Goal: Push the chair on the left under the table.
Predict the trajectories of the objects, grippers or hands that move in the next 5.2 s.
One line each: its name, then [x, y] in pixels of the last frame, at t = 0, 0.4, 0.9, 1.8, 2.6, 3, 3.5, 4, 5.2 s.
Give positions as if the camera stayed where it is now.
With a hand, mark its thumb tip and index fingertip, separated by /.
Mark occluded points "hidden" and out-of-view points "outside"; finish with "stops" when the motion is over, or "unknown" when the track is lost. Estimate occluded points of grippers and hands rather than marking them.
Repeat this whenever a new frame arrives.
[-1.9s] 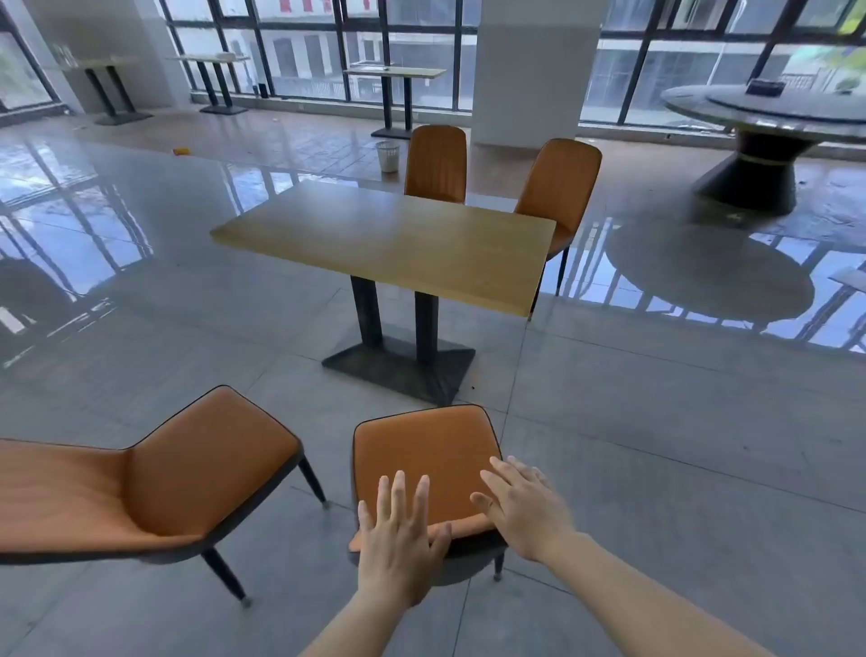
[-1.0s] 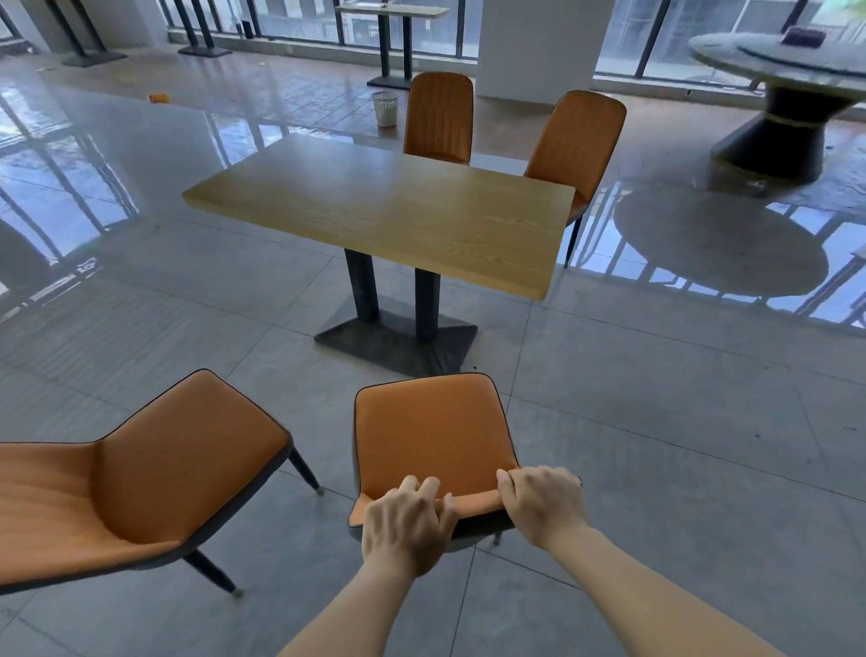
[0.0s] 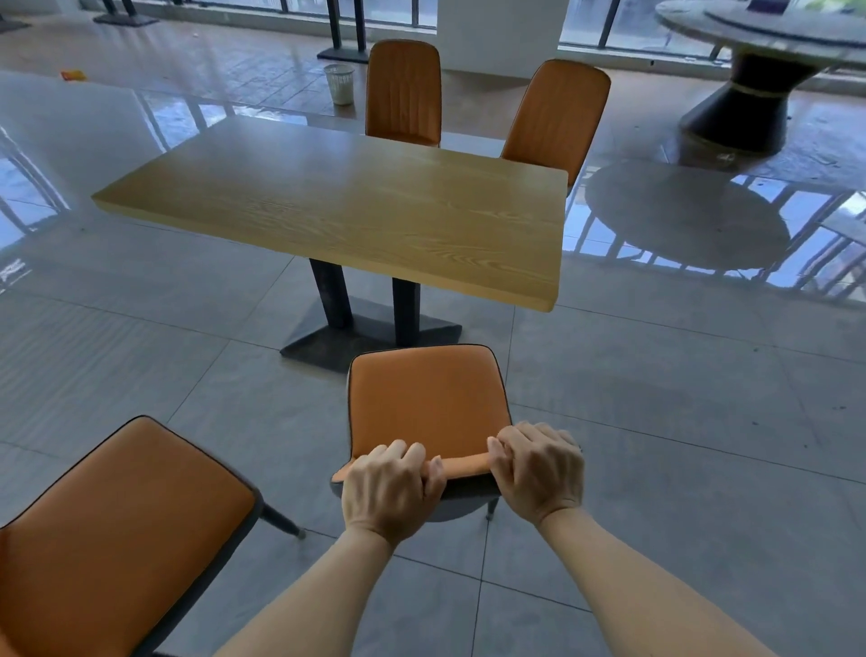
orange chair with grey back: [428, 423] [437, 403] [434, 394] [430, 385] [441, 404] stops
left hand: [433, 453]/[410, 479] [435, 423]/[418, 448] [440, 414]/[423, 420] [438, 397]/[420, 407] [385, 431]/[363, 397] [174, 551]/[148, 492] outside outside outside
right hand: [496, 431]/[510, 455] [495, 403]/[513, 429] [496, 390]/[509, 414] [494, 374]/[505, 395] [465, 407]/[477, 401] [282, 483]/[306, 450] outside outside outside

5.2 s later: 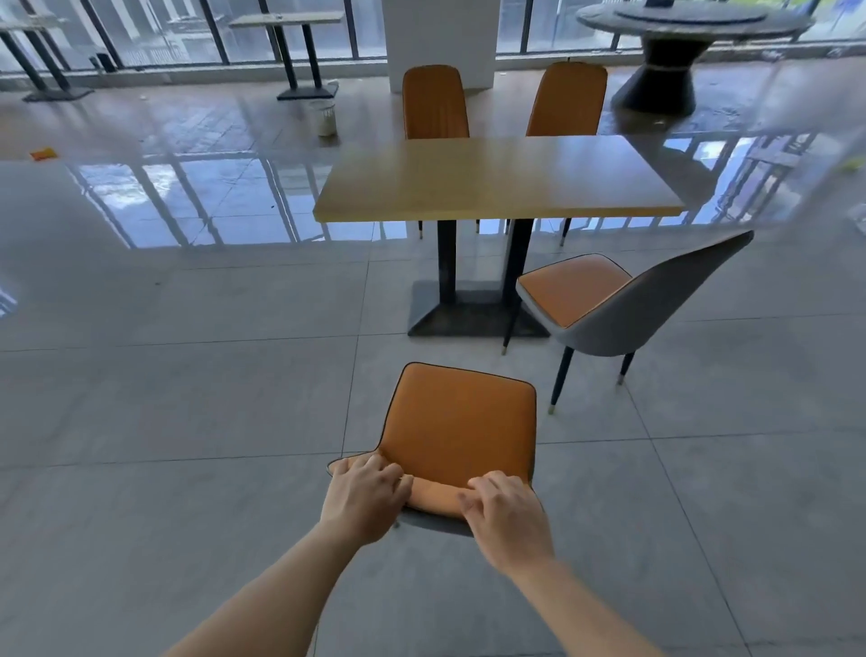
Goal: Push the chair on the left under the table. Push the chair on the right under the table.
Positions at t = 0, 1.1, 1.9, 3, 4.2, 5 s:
orange chair with grey back: [453, 440] [446, 385] [446, 334] [420, 282] [417, 260] [369, 252]
left hand: [397, 491]/[396, 488] [424, 401]/[409, 413] [429, 337]/[417, 353] [393, 278]/[381, 289] [395, 255]/[385, 274] [286, 236]/[284, 225]
right hand: [460, 489]/[467, 488] [478, 398]/[492, 425] [477, 330]/[488, 353] [435, 275]/[443, 297] [430, 259]/[439, 276] [341, 214]/[352, 212]

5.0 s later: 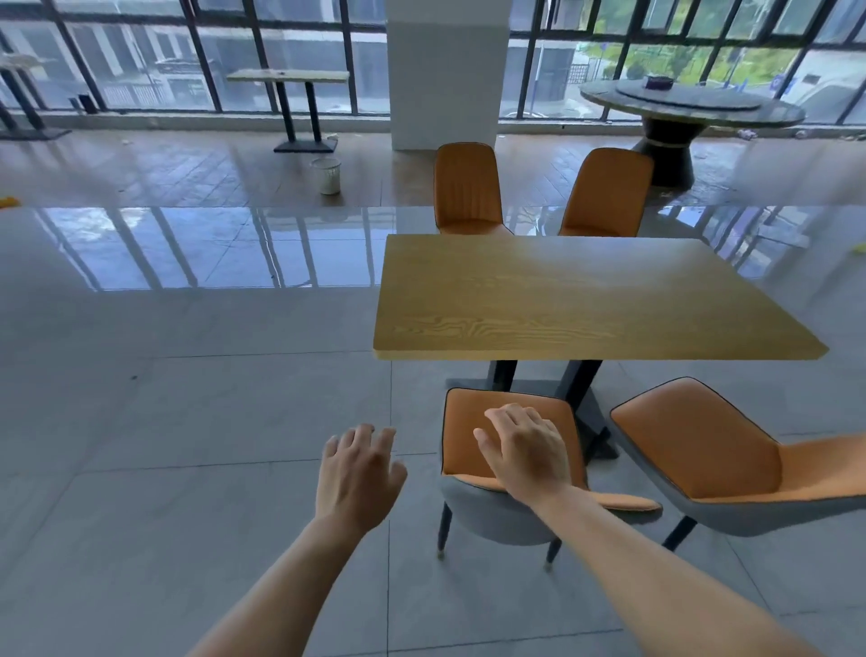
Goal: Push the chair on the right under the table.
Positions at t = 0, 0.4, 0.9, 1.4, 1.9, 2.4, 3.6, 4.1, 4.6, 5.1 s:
left hand: [393, 465]/[385, 440] [265, 423]/[257, 402] [184, 313]/[177, 303] [185, 231]/[185, 224] [245, 183]/[247, 178] [305, 148]/[307, 145] [448, 121]/[455, 121] [475, 133]/[481, 138] [477, 144]/[480, 152] [477, 144]/[479, 156]
right hand: [482, 434]/[492, 423] [345, 385]/[358, 357] [261, 284]/[271, 267] [239, 229]/[254, 220] [284, 187]/[297, 183] [332, 154]/[343, 153] [451, 132]/[462, 135] [468, 141]/[474, 149] [467, 153]/[466, 160] [463, 150]/[456, 155]

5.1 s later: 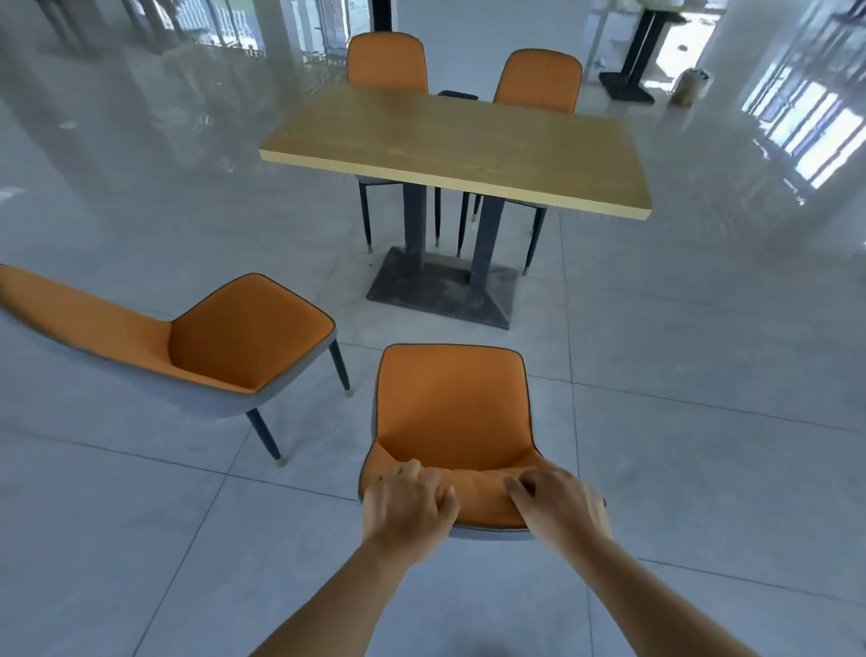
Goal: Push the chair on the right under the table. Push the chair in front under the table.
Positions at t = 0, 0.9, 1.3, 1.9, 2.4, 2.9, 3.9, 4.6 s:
orange chair with grey back: [452, 431] [484, 352] [493, 324] [497, 304] [499, 301] [499, 294] [502, 308] [502, 308]
left hand: [450, 478]/[434, 488] [503, 350]/[485, 369] [516, 307]/[501, 325] [518, 276]/[502, 291] [518, 268]/[504, 284] [522, 266]/[508, 282] [418, 263]/[405, 266] [76, 301]/[69, 288]
right hand: [510, 470]/[527, 505] [559, 353]/[573, 375] [571, 306]/[584, 329] [558, 285]/[571, 303] [560, 273]/[573, 293] [559, 267]/[569, 287] [490, 235]/[486, 244] [180, 289]/[209, 289]

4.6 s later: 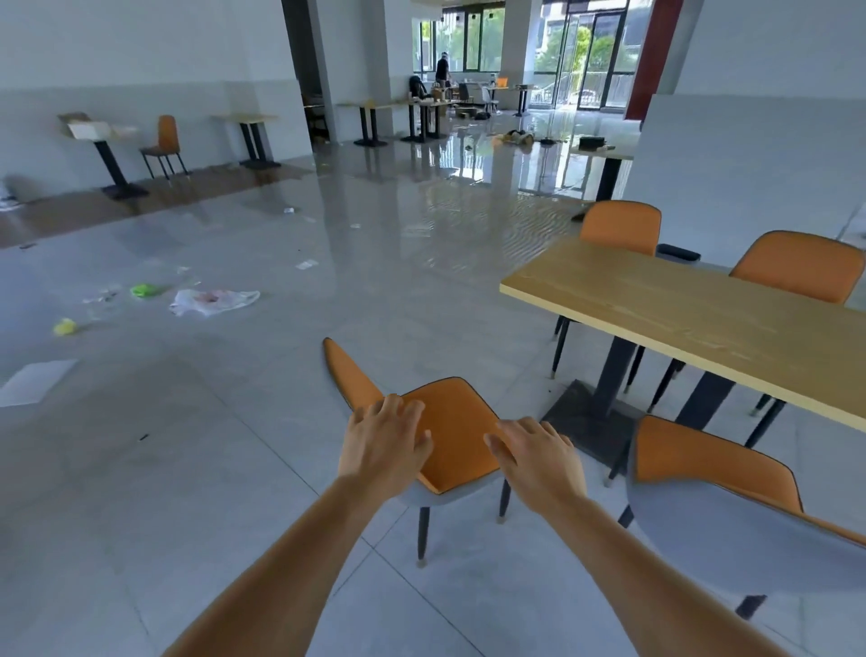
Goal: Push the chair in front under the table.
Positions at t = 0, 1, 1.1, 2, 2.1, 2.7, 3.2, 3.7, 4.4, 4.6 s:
orange chair with grey back: [440, 436] [440, 436] [440, 436] [440, 442] [442, 441] [449, 438] [464, 431] [483, 419] [508, 403] [516, 400]
left hand: [427, 425]/[418, 408] [329, 353]/[334, 349] [327, 357]/[332, 353] [337, 366]/[342, 364] [338, 366]/[342, 364] [351, 361]/[353, 359] [373, 352]/[375, 351] [403, 342]/[403, 341] [442, 322]/[436, 327] [451, 320]/[446, 324]
right hand: [490, 436]/[498, 435] [357, 351]/[369, 356] [348, 357]/[360, 364] [333, 380]/[345, 381] [336, 383]/[349, 383] [349, 375]/[362, 379] [373, 368]/[385, 373] [404, 357]/[416, 361] [456, 333]/[452, 347] [466, 330]/[463, 344]

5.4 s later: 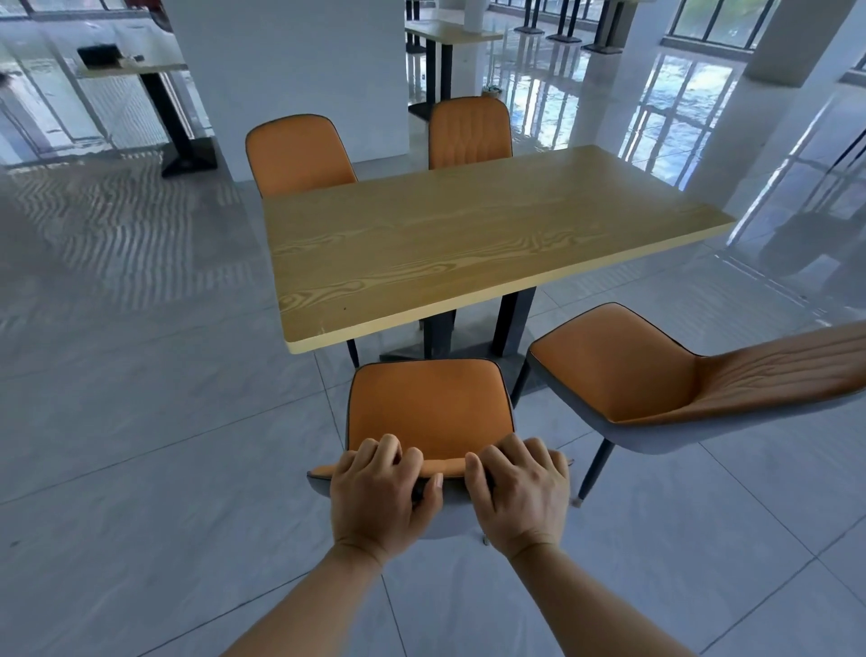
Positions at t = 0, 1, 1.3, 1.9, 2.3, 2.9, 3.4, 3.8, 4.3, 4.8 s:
orange chair with grey back: [430, 429] [409, 409] [425, 409] [443, 403] [453, 407] [460, 415] [463, 420] [474, 419] [466, 428] [481, 429]
left hand: [431, 464]/[407, 475] [376, 436]/[365, 457] [351, 451]/[355, 451] [433, 494]/[406, 462] [467, 501]/[424, 477] [501, 510]/[457, 492] [497, 502]/[456, 496] [470, 479]/[459, 513] [480, 492]/[470, 537] [484, 481]/[474, 537]
right hand: [479, 450]/[489, 476] [473, 447]/[482, 466] [501, 440]/[507, 452] [491, 475]/[500, 456] [511, 501]/[518, 461] [532, 510]/[530, 469] [528, 474]/[552, 482] [541, 459]/[567, 484] [549, 464]/[580, 485] [551, 457]/[592, 484]

